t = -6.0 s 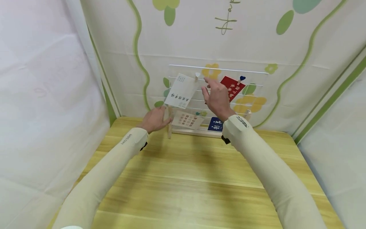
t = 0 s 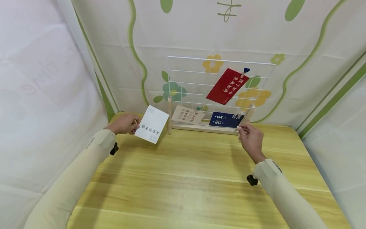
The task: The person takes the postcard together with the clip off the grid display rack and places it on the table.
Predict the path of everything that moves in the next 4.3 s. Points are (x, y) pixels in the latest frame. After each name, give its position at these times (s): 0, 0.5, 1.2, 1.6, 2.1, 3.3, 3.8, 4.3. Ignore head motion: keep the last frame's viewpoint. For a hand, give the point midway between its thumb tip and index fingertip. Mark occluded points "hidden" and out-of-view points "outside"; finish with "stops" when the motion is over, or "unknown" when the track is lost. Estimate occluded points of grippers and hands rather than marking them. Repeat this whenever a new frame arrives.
white postcard: (152, 124) (150, 128) (148, 133) (147, 136) (147, 138) (146, 142) stops
clothespin with white heart: (238, 128) (243, 136) (248, 143) (249, 146) (251, 150) (256, 154) stops
left hand: (137, 128) (135, 132) (133, 137) (133, 139) (132, 142) (131, 145) stops
right hand: (241, 127) (245, 134) (250, 143) (252, 146) (254, 149) (259, 154) (260, 158) (259, 159)

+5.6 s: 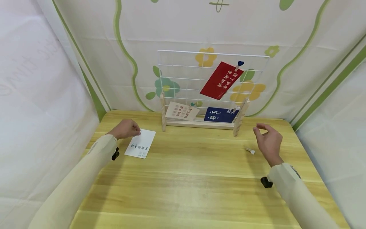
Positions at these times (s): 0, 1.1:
left hand: (138, 134) (173, 108)
right hand: (257, 126) (248, 79)

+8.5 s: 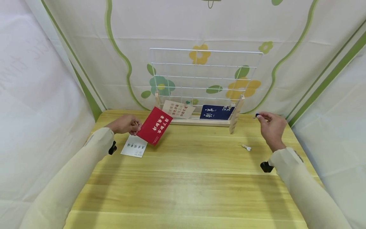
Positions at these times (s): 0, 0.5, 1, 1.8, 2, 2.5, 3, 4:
red postcard: (154, 126) (148, 129) (146, 132) (142, 137) (141, 138) (140, 140) (139, 142) (139, 144)
clothespin with blue heart: (257, 116) (257, 120) (256, 123) (256, 131) (255, 131) (255, 134) (256, 137) (257, 141)
left hand: (138, 130) (132, 133) (129, 137) (125, 142) (124, 143) (123, 145) stops
right hand: (260, 114) (260, 119) (260, 123) (260, 129) (259, 131) (260, 134) (261, 137) (262, 141)

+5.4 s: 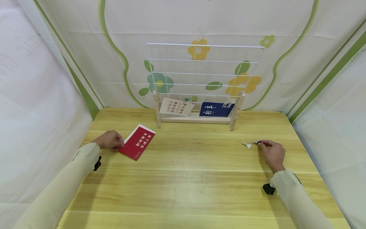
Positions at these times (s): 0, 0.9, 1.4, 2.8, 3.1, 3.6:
left hand: (121, 147) (123, 142) (133, 133) (156, 111) (158, 109) (159, 107)
right hand: (262, 143) (262, 143) (257, 133) (204, 113) (197, 110) (190, 104)

